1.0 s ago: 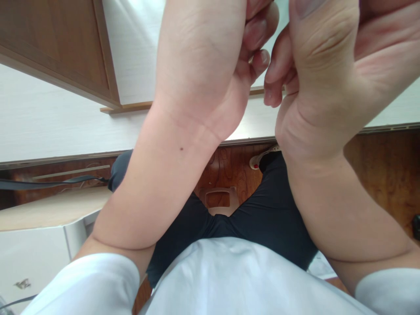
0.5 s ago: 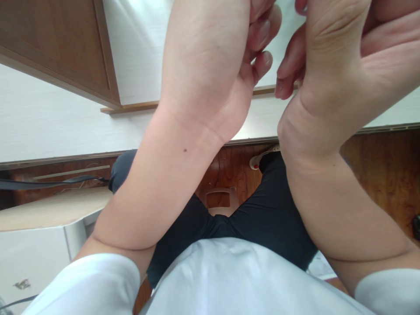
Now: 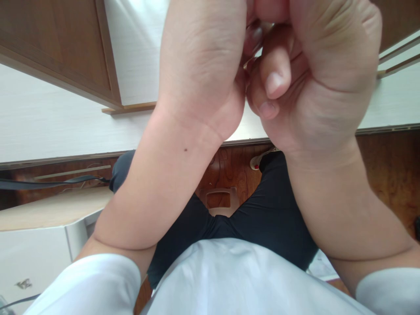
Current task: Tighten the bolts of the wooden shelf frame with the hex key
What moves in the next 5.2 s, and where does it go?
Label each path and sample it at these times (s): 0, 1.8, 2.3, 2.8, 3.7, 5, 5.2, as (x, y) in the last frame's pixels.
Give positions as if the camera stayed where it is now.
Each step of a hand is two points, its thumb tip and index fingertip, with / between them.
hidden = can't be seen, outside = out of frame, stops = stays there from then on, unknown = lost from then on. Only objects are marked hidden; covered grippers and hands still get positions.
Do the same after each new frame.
left hand: outside/(235, 25) outside outside outside outside unknown

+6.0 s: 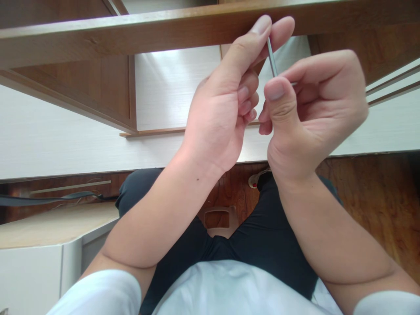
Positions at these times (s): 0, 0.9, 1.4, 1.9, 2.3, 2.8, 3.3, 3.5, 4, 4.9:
silver hex key: (272, 60) (274, 59) (275, 68) (268, 74) (267, 76) (275, 68) (272, 69) (267, 72) (266, 76) (268, 71)
left hand: (252, 25)/(265, 35) (265, 24)/(297, 41) (275, 26)/(278, 35) (262, 23)/(266, 35) (264, 30)/(290, 51) (266, 27)/(278, 53) (266, 25)/(290, 51) (264, 24)/(301, 44) (258, 28)/(263, 17) (261, 26)/(281, 21)
right hand: (274, 86)/(278, 85) (270, 78)/(269, 105) (263, 83)/(268, 104) (254, 98)/(282, 94) (254, 107)/(298, 70) (268, 90)/(283, 93) (260, 98)/(271, 101) (259, 98)/(277, 92) (259, 108)/(286, 81) (264, 98)/(283, 89)

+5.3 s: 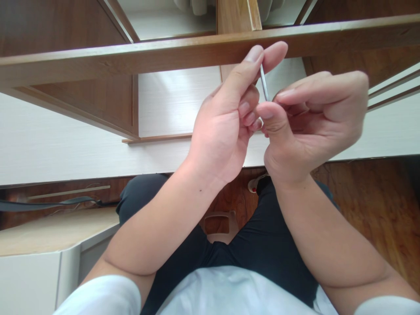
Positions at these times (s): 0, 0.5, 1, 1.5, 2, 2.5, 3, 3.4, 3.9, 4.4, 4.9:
silver hex key: (264, 86) (264, 84) (266, 83) (260, 85) (256, 88) (254, 88) (258, 88) (257, 87) (262, 85) (261, 68) (255, 81)
left hand: (254, 47)/(268, 43) (254, 48)/(263, 40) (254, 46)/(274, 40) (249, 45)/(275, 42) (252, 43)/(279, 51) (251, 48)/(259, 52) (261, 40)/(257, 60) (262, 42)/(273, 68) (277, 43)/(272, 78) (279, 18)/(275, 55) (266, 28)/(269, 66)
right hand: (264, 111)/(280, 104) (258, 110)/(282, 100) (261, 103)/(288, 101) (257, 111)/(281, 100) (249, 107)/(270, 112) (247, 113)/(259, 120) (245, 108)/(250, 122) (246, 103)/(242, 119) (271, 89)/(249, 117) (255, 100)/(258, 100) (249, 113)/(266, 91)

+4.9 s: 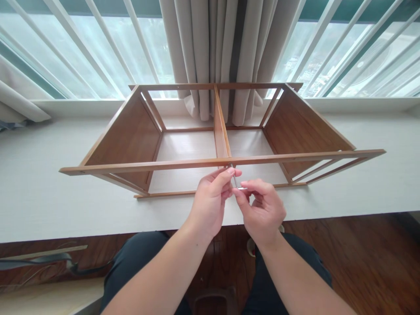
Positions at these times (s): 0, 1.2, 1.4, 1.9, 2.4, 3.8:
right hand: (235, 194)/(241, 187) (230, 191)/(241, 191) (229, 190)/(238, 194) (227, 188)/(234, 194) (236, 182)/(241, 206) (231, 188)/(243, 208)

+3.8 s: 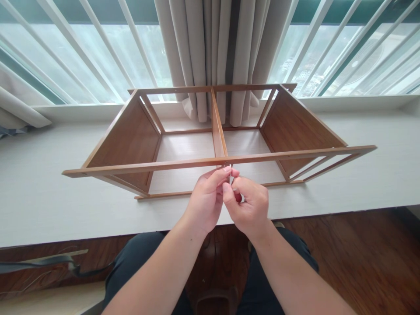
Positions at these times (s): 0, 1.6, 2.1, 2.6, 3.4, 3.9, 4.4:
silver hex key: (230, 178) hidden hidden hidden (262, 264) (264, 263) (260, 267)
wooden shelf frame: (219, 140) (219, 140) (219, 140) (219, 140) (209, 141) (190, 144) (188, 154)
right hand: (228, 186)/(240, 204) (275, 287)/(274, 291) (279, 282)/(279, 280) (266, 266)/(267, 261) (260, 255)/(271, 266) (263, 254)/(272, 266) (258, 259)/(270, 270)

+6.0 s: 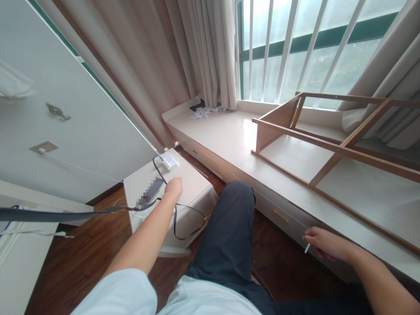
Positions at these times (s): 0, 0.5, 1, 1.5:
silver hex key: (307, 249) (313, 254) (324, 229) outside
small metal bolt: hidden (193, 169) (273, 179) outside
left hand: (181, 183)/(181, 184) (192, 172)/(196, 164) (279, 181)/(282, 173) outside
right hand: (305, 237)/(308, 246) (310, 247)/(315, 251) (321, 229)/(336, 239) outside

